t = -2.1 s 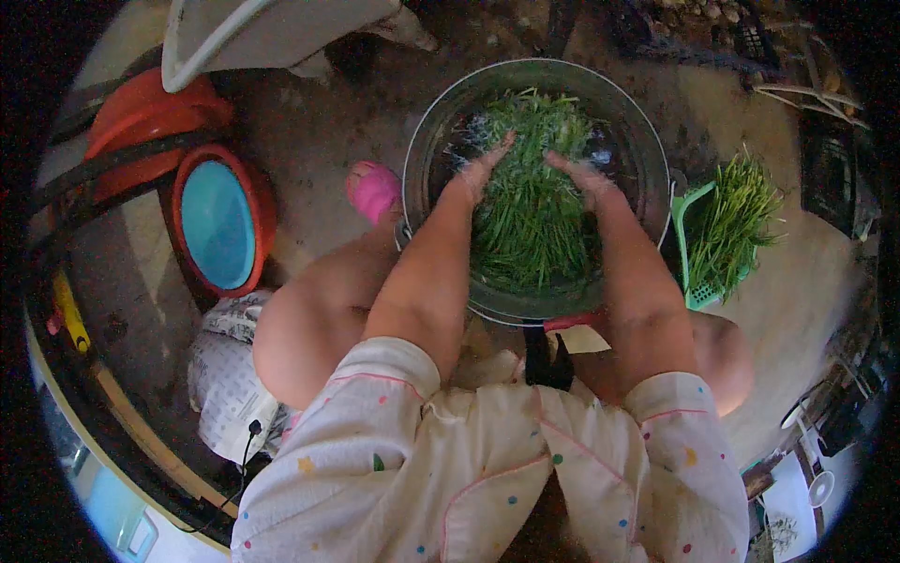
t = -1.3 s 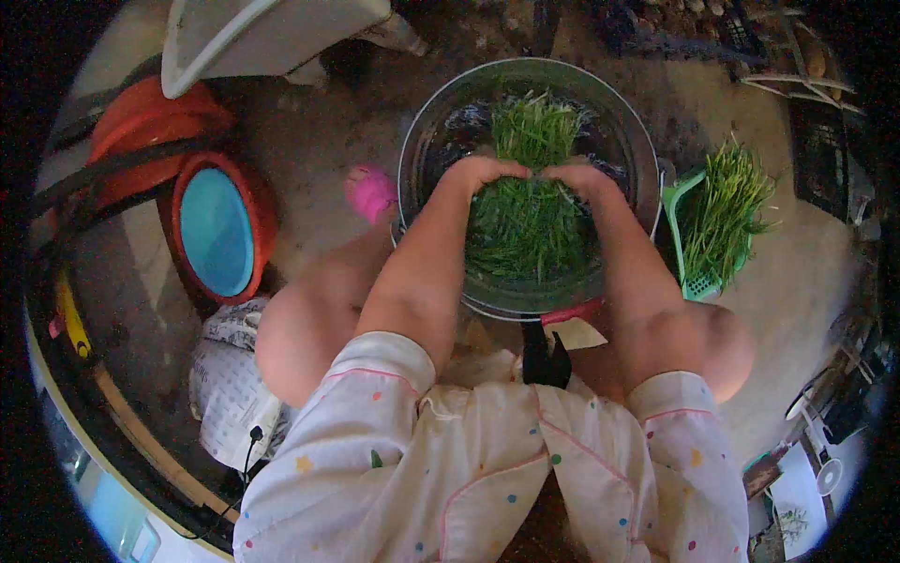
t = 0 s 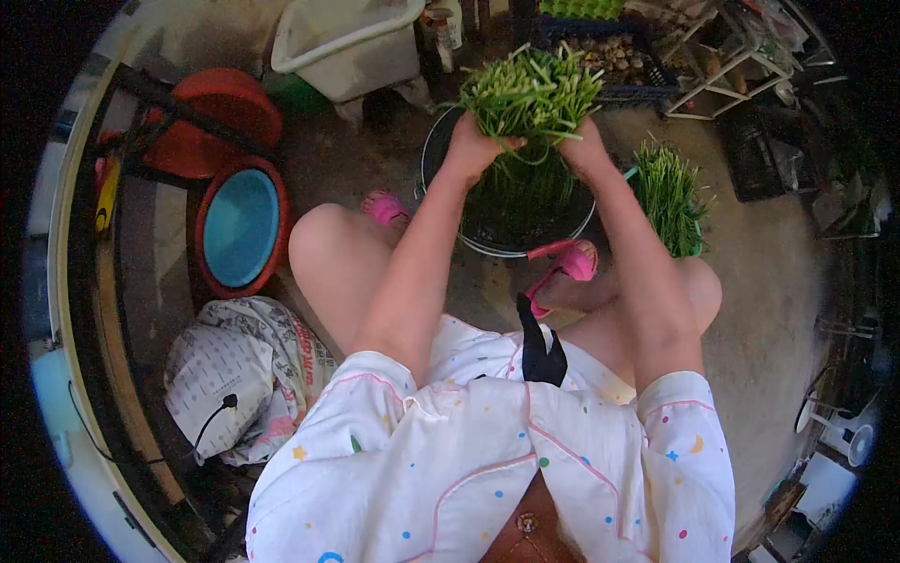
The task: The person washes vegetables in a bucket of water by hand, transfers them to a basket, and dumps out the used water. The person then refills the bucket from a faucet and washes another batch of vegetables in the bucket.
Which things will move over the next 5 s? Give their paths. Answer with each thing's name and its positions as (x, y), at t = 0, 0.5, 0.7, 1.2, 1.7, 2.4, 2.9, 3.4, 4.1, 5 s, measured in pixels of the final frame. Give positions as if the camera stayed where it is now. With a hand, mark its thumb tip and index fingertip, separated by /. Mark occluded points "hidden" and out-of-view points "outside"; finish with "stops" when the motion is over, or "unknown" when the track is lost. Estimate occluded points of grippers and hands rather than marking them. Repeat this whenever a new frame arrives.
bunch of green chives: (530, 120) (544, 67) (544, 75) (585, 69) (756, 158) (648, 200) (660, 200) stops
left hand: (525, 141)/(505, 101) (531, 83)/(519, 43) (533, 88)/(518, 49) (579, 74)/(561, 28) (780, 174)/(768, 127) (658, 207)/(648, 195) (659, 204)/(651, 200) (646, 199)/(635, 200) (637, 190)/(633, 193) (629, 200)/(622, 200)
right hand: (538, 127)/(543, 106) (560, 79)/(568, 52) (555, 81)/(564, 63) (611, 77)/(614, 58) (787, 167)/(792, 152) (672, 200)/(688, 174) (691, 234)/(707, 211) (677, 222)/(674, 221) (679, 250)/(682, 241) (691, 256)/(684, 241)

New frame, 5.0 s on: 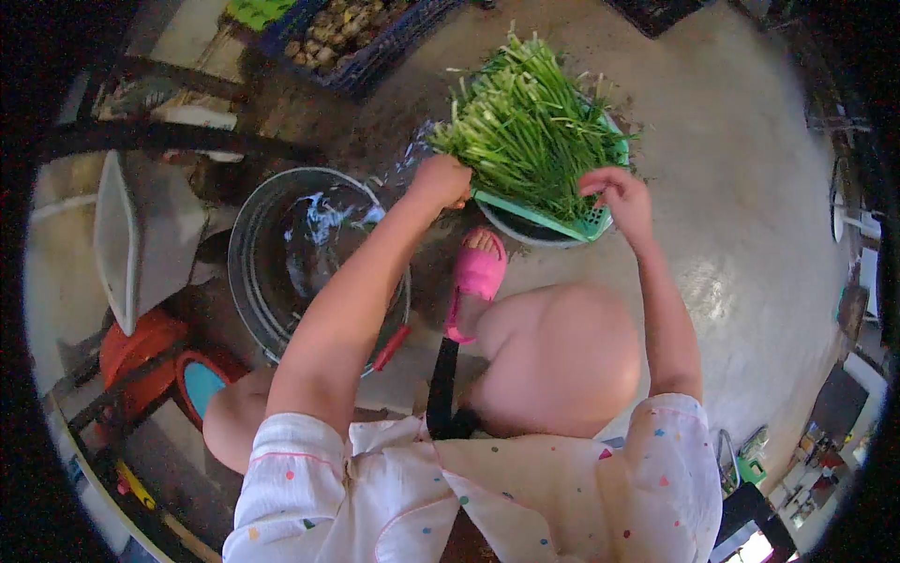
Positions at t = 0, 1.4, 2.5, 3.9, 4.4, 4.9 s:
left hand: (472, 181)/(467, 180) (468, 133)/(476, 120) (277, 305)/(274, 292) (280, 287)/(282, 276) (286, 292)/(283, 275) (305, 327)/(306, 311)
right hand: (603, 195)/(581, 181) (623, 137)/(628, 113) (348, 302)/(345, 292) (426, 113)/(424, 105) (444, 136)/(435, 115) (334, 234)/(300, 221)

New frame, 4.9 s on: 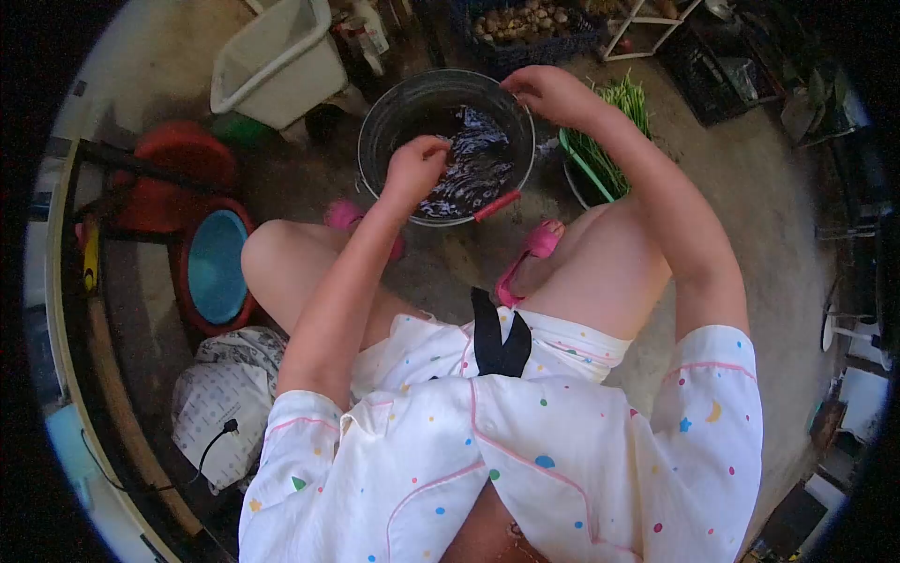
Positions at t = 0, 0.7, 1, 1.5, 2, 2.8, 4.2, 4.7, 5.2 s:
metal bucket with red handle grip: (447, 148) (438, 144) (435, 139) (427, 112) (406, 118) (166, 63) (194, 25) (188, 29) (181, 32)
left hand: (446, 154)/(449, 148) (473, 190)/(469, 173) (469, 150)/(469, 143) (444, 85)/(439, 111) (395, 34)/(380, 54) unknown
right hand: (521, 97)/(503, 78) (527, 110)/(527, 136) (518, 106)/(530, 124) (517, 115)/(519, 143) (539, 138)/(509, 161) (342, 104)/(320, 152) (288, 58)/(260, 117) (271, 67)/(249, 110) (221, 59)/(208, 102)

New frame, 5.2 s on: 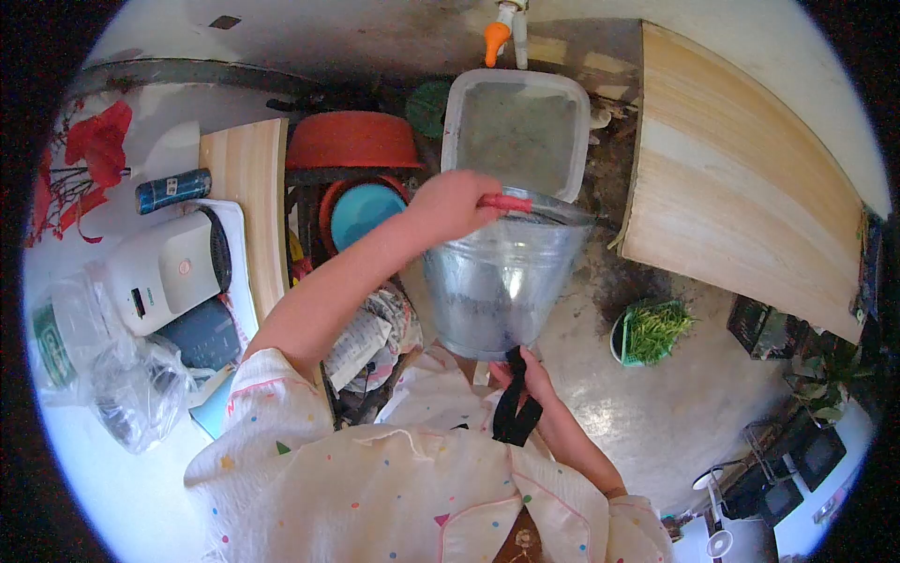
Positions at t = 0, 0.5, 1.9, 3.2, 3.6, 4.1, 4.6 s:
metal bucket with red handle grip: (501, 270) (494, 229) (465, 165) (474, 167) (477, 167) (477, 149) (476, 208)
orange faucet handle: (495, 41) (495, 41) (497, 36) (532, 46) (479, 27) (493, 41) (493, 41)
left hand: (493, 213)/(487, 202) (491, 166)/(476, 135) (467, 285)/(468, 278) (476, 282)/(499, 258) (482, 278)/(499, 255) (479, 260)/(490, 247) (529, 248)/(533, 233)
right hand: (524, 343)/(506, 349) (517, 323)/(501, 323) (508, 50)/(515, 34) (506, 112)/(508, 103) (503, 48)/(469, 13) (500, 60)/(520, 36) (564, 285)/(542, 279)

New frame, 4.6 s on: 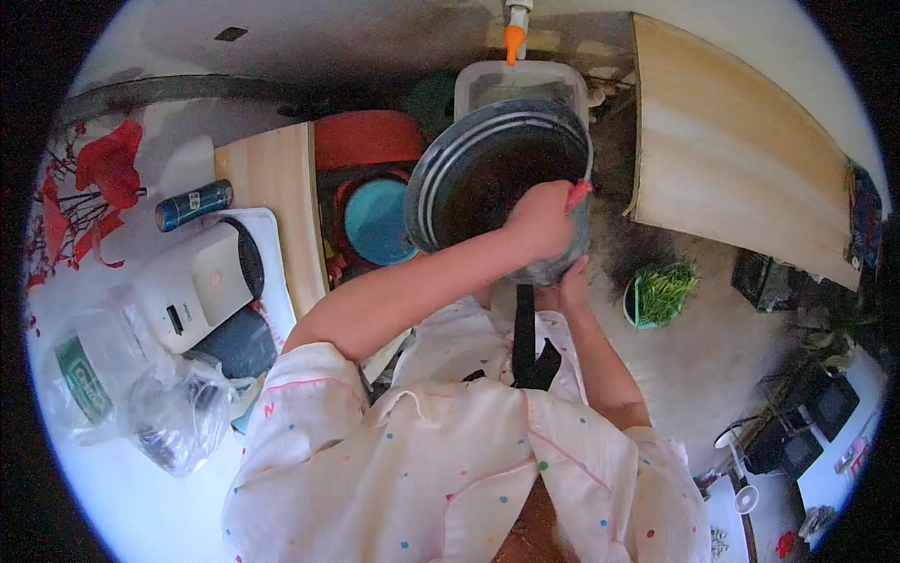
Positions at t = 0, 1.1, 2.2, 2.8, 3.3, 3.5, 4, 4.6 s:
metal bucket with red handle grip: (501, 190) (514, 203) (500, 150) (509, 148) stops
left hand: (564, 218)/(565, 206) (575, 136)/(574, 128) (493, 241)/(501, 232) (490, 245)/(502, 231) (498, 195)/(500, 191) (480, 172)/(488, 173) (480, 136)/(492, 139) (490, 138)/(503, 138)
right hand: (584, 252)/(562, 249) (563, 269)/(537, 272) (500, 52)/(528, 37) (542, 44)/(542, 33) (524, 96)/(515, 95) (515, 92)/(512, 92) (509, 93)/(505, 95) (501, 140)/(502, 132)

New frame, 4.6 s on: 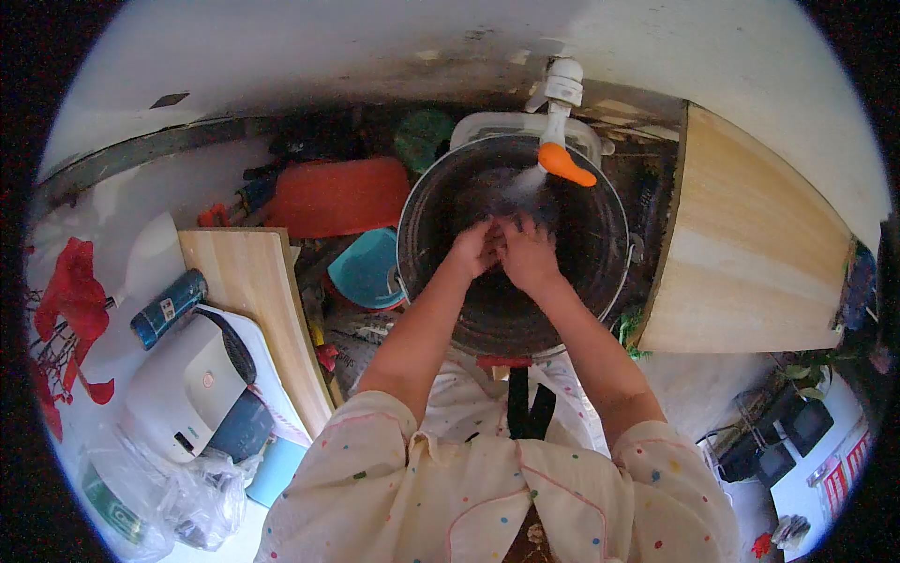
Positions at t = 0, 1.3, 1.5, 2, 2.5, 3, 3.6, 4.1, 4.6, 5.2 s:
left hand: (491, 218)/(506, 218) (510, 185)/(523, 182) (509, 179)/(520, 173) (478, 283)/(481, 271) (462, 310)/(461, 304) (502, 283)/(497, 299) (529, 336)/(523, 325) (527, 365)/(529, 335) (516, 349)/(535, 325) (519, 344)/(546, 323)
right hand: (506, 241)/(508, 227) (605, 188)/(607, 175) (603, 189)/(605, 176) (605, 191)/(602, 173) (603, 189)/(606, 177) (603, 188)/(606, 174) (604, 190)/(607, 173) (601, 188)/(604, 175) (611, 184)/(617, 172) (570, 199)/(575, 189)

